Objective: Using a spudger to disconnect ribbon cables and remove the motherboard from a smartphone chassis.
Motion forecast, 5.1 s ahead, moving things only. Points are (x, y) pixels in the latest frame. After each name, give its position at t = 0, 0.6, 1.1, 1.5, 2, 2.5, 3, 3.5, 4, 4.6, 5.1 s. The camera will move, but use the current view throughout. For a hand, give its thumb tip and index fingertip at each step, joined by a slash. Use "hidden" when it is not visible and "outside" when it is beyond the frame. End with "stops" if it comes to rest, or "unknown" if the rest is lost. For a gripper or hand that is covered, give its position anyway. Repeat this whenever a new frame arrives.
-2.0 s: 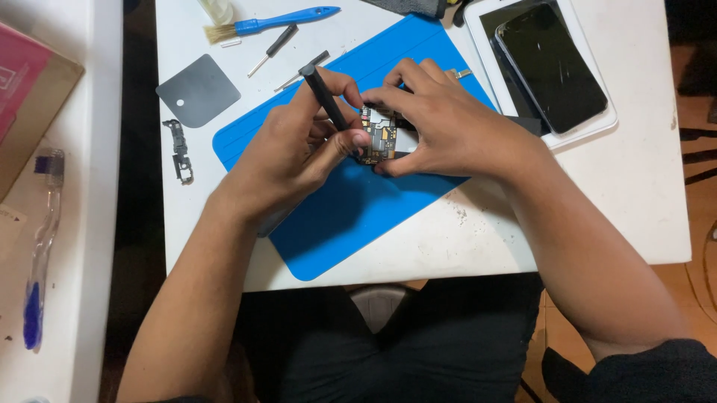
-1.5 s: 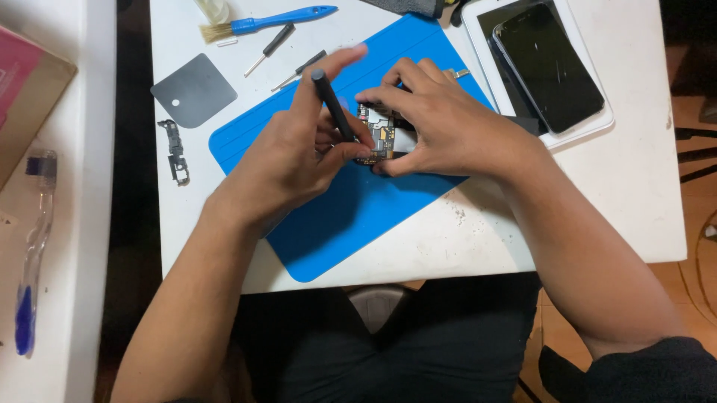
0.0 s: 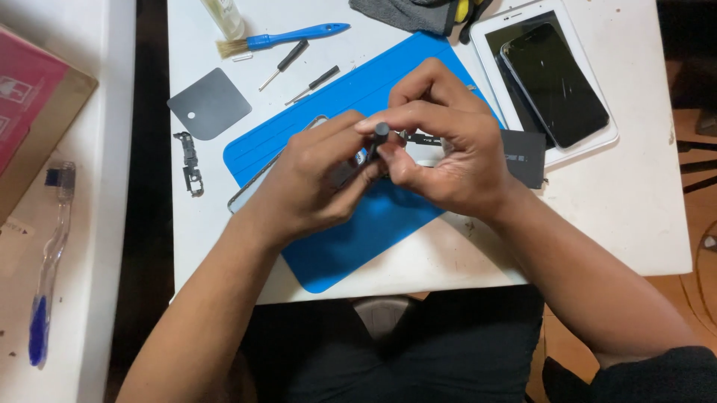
black pen-shaped precision screwdriver: (376, 143) (384, 146) (382, 141) (392, 133) (366, 114) (345, 93) (374, 132) (387, 134) (374, 155) (375, 135) (382, 140)
opened smartphone chassis with motherboard: (423, 149) (423, 149) (423, 149) (423, 149) (423, 149) (408, 155) (413, 155) (431, 150) stops
left hand: (381, 161)/(385, 147) (391, 161)/(372, 148) (385, 168)/(384, 146) (388, 161)/(379, 151) (388, 159)/(371, 128) (378, 139)/(357, 125) (389, 167)/(385, 156) (383, 165)/(370, 177) (394, 185)/(378, 173) (379, 164)/(381, 157) (382, 156)/(377, 149)
right hand: (380, 144)/(366, 120) (365, 164)/(362, 126) (387, 145)/(373, 132) (378, 152)/(378, 116) (391, 127)/(373, 72) (387, 194)/(369, 131) (381, 191)/(381, 155) (374, 152)/(348, 105) (365, 194)/(382, 140) (371, 158)/(379, 112) (368, 162)/(381, 129)

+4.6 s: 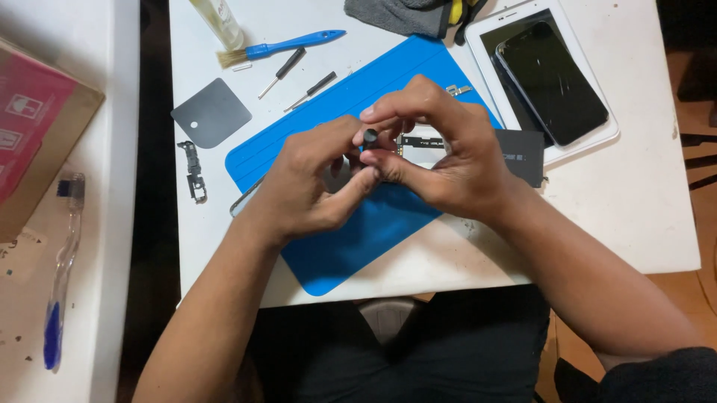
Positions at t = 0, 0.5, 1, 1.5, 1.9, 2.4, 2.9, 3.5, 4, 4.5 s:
black pen-shaped precision screwdriver: (369, 140) (376, 145) (366, 155) (369, 155) (385, 158) (374, 154) (382, 138) (355, 139) (384, 138) (352, 116)
left hand: (374, 168)/(375, 161) (377, 161)/(372, 153) (365, 166)/(351, 167) (367, 170)/(339, 173) (382, 173)/(356, 180) (386, 168)/(345, 171) (382, 170)/(370, 156) (380, 170)/(369, 161) (377, 162)/(380, 147) (369, 153)/(360, 128)
right hand: (365, 163)/(370, 118) (362, 167)/(373, 135) (355, 174)/(360, 141) (355, 173)/(368, 145) (367, 166)/(362, 165) (355, 181)/(350, 153) (364, 158)/(349, 122) (359, 192)/(367, 152) (371, 148)/(364, 132) (381, 131)/(364, 108)

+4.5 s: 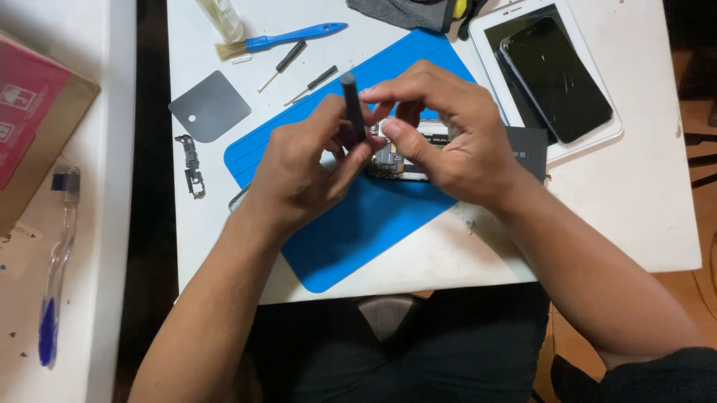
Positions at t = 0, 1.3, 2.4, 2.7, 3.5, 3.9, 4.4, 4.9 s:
black pen-shaped precision screwdriver: (354, 109) (358, 132) (391, 141) (399, 137) (376, 138) (381, 143) (380, 144) (316, 147)
opened smartphone chassis with motherboard: (421, 146) (404, 150) (425, 147) (425, 147) (425, 147) (425, 147) (425, 147) (407, 148)
left hand: (371, 148)/(362, 122) (379, 161)/(379, 104) (384, 172)/(389, 155) (384, 163)/(381, 165) (384, 161)/(372, 153) (384, 169)/(368, 160) (386, 173)/(389, 144) (366, 166)/(348, 167)
right hand: (384, 124)/(367, 100) (382, 169)/(383, 163) (397, 165)/(383, 77) (373, 150)/(361, 99) (362, 164)/(372, 127) (367, 174)/(374, 113) (370, 161)/(378, 125) (384, 188)/(366, 112)

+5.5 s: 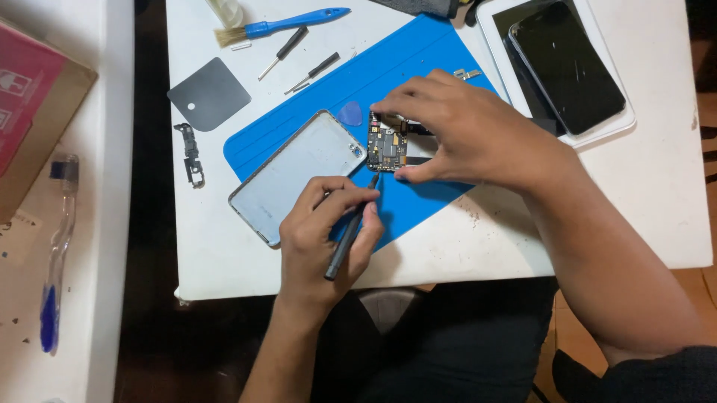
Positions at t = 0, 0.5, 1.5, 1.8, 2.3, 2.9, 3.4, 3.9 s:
black pen-shaped precision screwdriver: (350, 233) (344, 234) (363, 244) (364, 245) (315, 243) (314, 196) (320, 188) (353, 161)
opened smartphone chassis with motherboard: (410, 143) (410, 144) (407, 144) (407, 146) (407, 161) (409, 164) (412, 159) (401, 157)
left hand: (373, 208)/(374, 193) (368, 205)/(365, 198) (381, 206)/(388, 187) (381, 206)/(387, 185) (345, 197)/(360, 176) (364, 192)/(345, 185) (368, 189)/(356, 181) (374, 175)/(378, 170)
right hand: (404, 179)/(375, 111) (391, 181)/(366, 134) (382, 177)/(364, 146) (382, 175)/(366, 144) (390, 195)/(367, 167) (389, 197)/(368, 168) (392, 194)/(371, 169) (385, 188)/(375, 158)

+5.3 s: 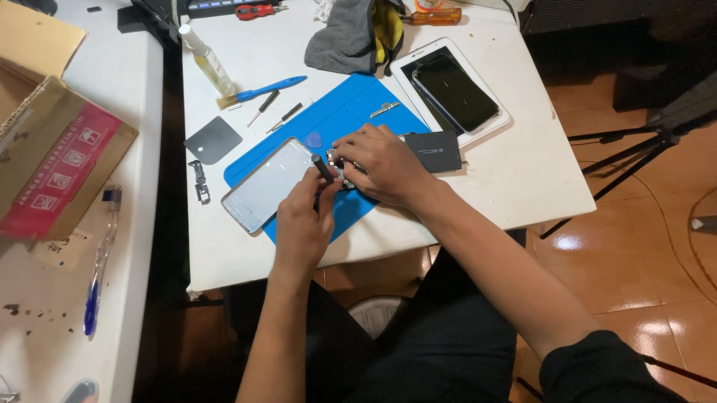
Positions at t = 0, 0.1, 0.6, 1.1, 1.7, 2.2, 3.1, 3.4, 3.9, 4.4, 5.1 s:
black pen-shaped precision screwdriver: (323, 169) (326, 170) (327, 172) (331, 175) (325, 173) (320, 169) (327, 150) (325, 154) (344, 157) (343, 143) (323, 162)
left hand: (336, 183)/(337, 174) (337, 184)/(337, 177) (337, 184)/(338, 179) (338, 184)/(338, 179) (336, 185)/(338, 180) (335, 182)/(336, 177) (333, 172)/(319, 127) (335, 169)/(312, 130) (346, 176)/(325, 143) (341, 173)/(309, 158) (338, 173)/(333, 161)
right hand: (345, 159)/(335, 159) (346, 159)/(336, 159) (345, 158)/(337, 160) (344, 157)/(338, 160) (345, 159)/(339, 161) (345, 158)/(338, 159) (324, 160)/(317, 148) (325, 161)/(321, 150) (315, 177)/(328, 137) (314, 147)/(317, 130) (316, 158)/(307, 138)

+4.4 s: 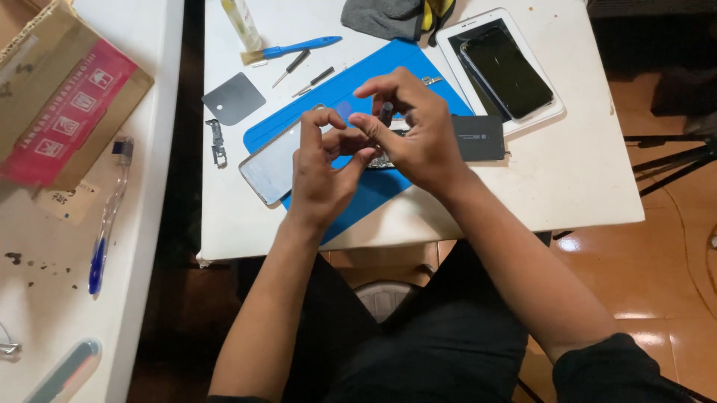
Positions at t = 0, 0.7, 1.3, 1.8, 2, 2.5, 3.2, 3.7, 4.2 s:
black pen-shaped precision screwdriver: (384, 118) (359, 136) (354, 129) (352, 146) (352, 144) (352, 136) (350, 142) (363, 122) (361, 120)
left hand: (375, 151)/(343, 130) (373, 150)/(368, 136) (362, 153)/(358, 133) (361, 149)/(366, 130) (363, 152)/(365, 144) (365, 150)/(350, 151) (358, 172)/(362, 162) (360, 147)/(359, 121) (368, 148)/(357, 134)
right hand: (352, 118)/(358, 99) (353, 131)/(346, 107) (339, 139)/(351, 118) (346, 134)/(343, 124) (334, 159)/(354, 139) (334, 141)/(354, 131) (343, 149)/(329, 143) (356, 124)/(323, 103) (344, 121)/(334, 97)

